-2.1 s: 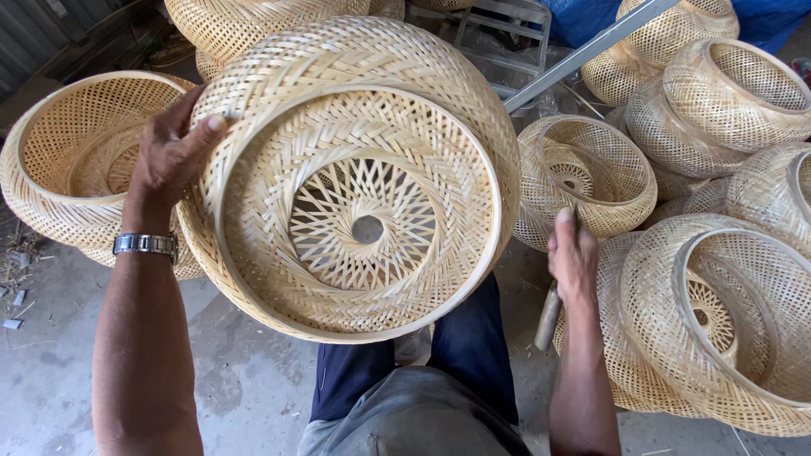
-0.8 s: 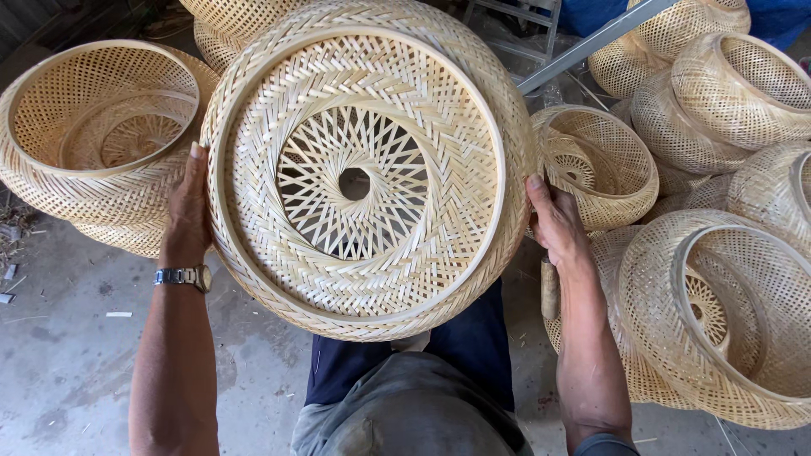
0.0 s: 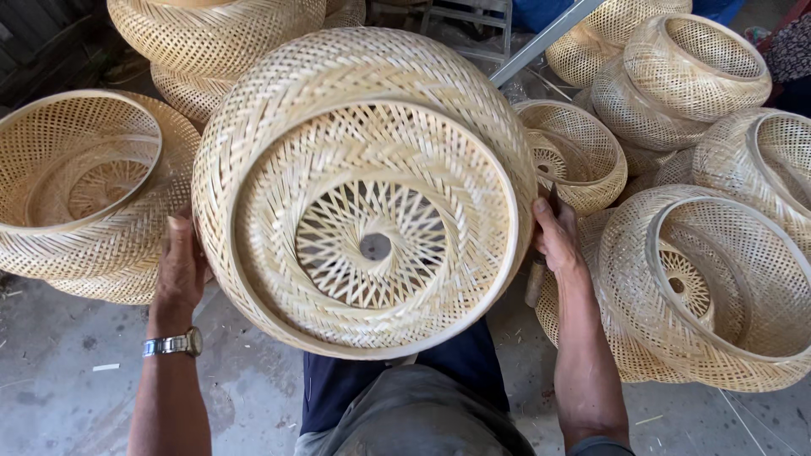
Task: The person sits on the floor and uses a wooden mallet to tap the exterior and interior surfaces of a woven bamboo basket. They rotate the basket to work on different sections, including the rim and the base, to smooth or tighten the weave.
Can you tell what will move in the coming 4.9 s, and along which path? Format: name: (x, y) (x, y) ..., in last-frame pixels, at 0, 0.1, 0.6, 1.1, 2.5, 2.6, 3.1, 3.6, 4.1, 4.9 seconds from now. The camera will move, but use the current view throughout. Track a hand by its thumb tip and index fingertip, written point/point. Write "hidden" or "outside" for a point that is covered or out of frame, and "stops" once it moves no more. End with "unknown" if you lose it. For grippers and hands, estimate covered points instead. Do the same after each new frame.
round woven bamboo basket: (365, 196) (369, 200) (377, 202) (359, 204) (337, 197) (337, 196) (336, 194) (336, 191) (334, 192) (297, 200)
knife with wooden handle: (542, 248) (548, 253) (549, 253) (512, 324) (481, 309) (482, 309) (487, 306) (492, 303) (517, 307) (493, 325)
left hand: (172, 216)/(209, 200) (153, 202)/(198, 179) (323, 57)/(299, 16) (283, 82)/(256, 44) (246, 79)/(230, 51) (247, 80)/(230, 51) (238, 86)/(217, 51) (240, 79)/(214, 52) (244, 80)/(208, 54) (146, 101)/(149, 87)
right hand: (540, 203)/(525, 196) (547, 211)/(532, 194) (544, 211)/(542, 177) (534, 258)/(508, 265) (427, 285)/(435, 237) (426, 285)/(432, 237) (496, 244)/(504, 215) (452, 275)/(455, 260) (430, 271)/(448, 265) (497, 257)/(471, 256)

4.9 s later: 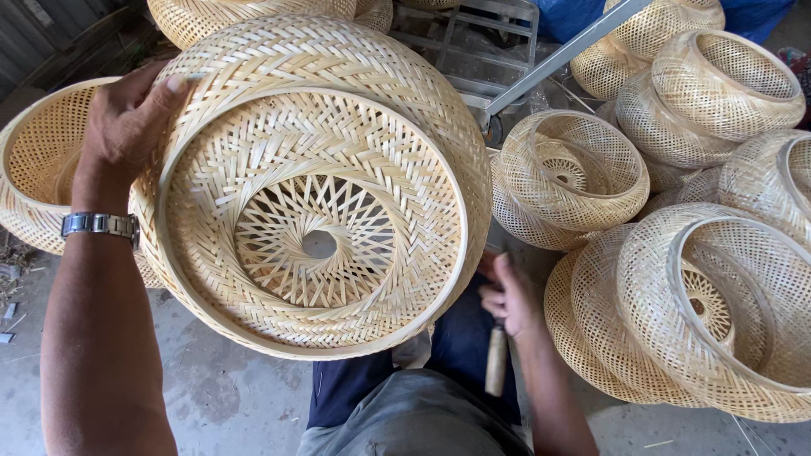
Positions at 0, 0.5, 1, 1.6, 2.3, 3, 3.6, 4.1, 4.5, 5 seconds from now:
round woven bamboo basket: (314, 190) (322, 173) (392, 177) (410, 188) (418, 194) (426, 194) stops
knife with wooden handle: (499, 329) (506, 289) (581, 236) (591, 238) (596, 248) (624, 289) (620, 289) (594, 294) (720, 308) (616, 297)
left hand: (178, 82)/(180, 70) (134, 114)/(159, 126) (225, 163)/(250, 170) (249, 189)/(274, 186) (290, 183)/(269, 153) (313, 176)/(285, 134) (315, 174)/(284, 129) (312, 174)/(283, 129) (306, 180)/(280, 136) (310, 183)/(280, 135)
right hand: (508, 261)/(482, 259) (511, 222)/(497, 241) (566, 147)/(552, 173) (565, 170)/(559, 171) (573, 182)/(570, 189) (521, 277)/(506, 237) (522, 270)/(492, 231) (517, 259)/(496, 233) (640, 209)/(651, 173) (512, 275)/(500, 217)

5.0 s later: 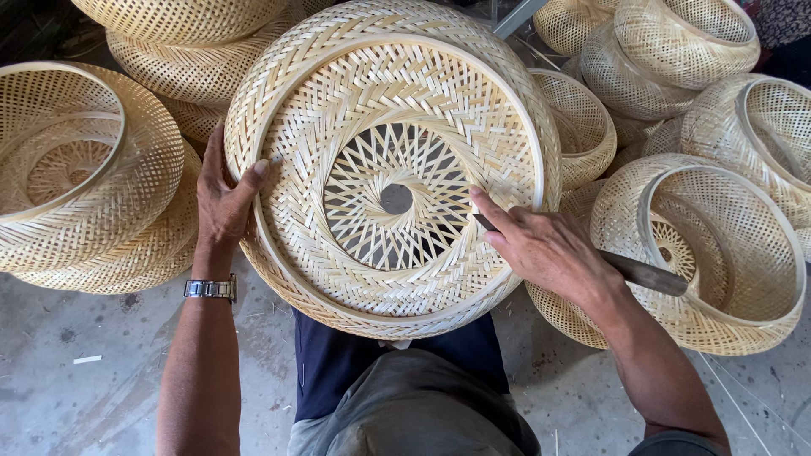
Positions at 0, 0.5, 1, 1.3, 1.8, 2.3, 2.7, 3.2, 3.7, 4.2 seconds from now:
round woven bamboo basket: (393, 168) (400, 177) (420, 184) (420, 188) (384, 189) (376, 206) (366, 183) (353, 192) (333, 169) (324, 148)
knife with wooden handle: (593, 256) (604, 255) (565, 297) (529, 317) (536, 292) (540, 280) (539, 232) (530, 219) (515, 211) (487, 241)
left hand: (268, 170)/(227, 120) (275, 178)/(214, 132) (287, 189)/(204, 130) (283, 199)/(216, 137) (237, 221)/(215, 179) (244, 240)/(252, 218) (207, 231)/(231, 209) (191, 234)/(222, 210) (151, 233)/(182, 191) (124, 200)/(154, 162)
right hand: (491, 245)/(474, 188) (524, 203)/(515, 174) (569, 220)/(553, 236) (543, 248)/(525, 254) (559, 232)/(522, 250) (515, 219)/(502, 192) (518, 161)/(498, 175) (505, 128)/(484, 140) (507, 122)/(479, 156) (511, 162)/(464, 153)

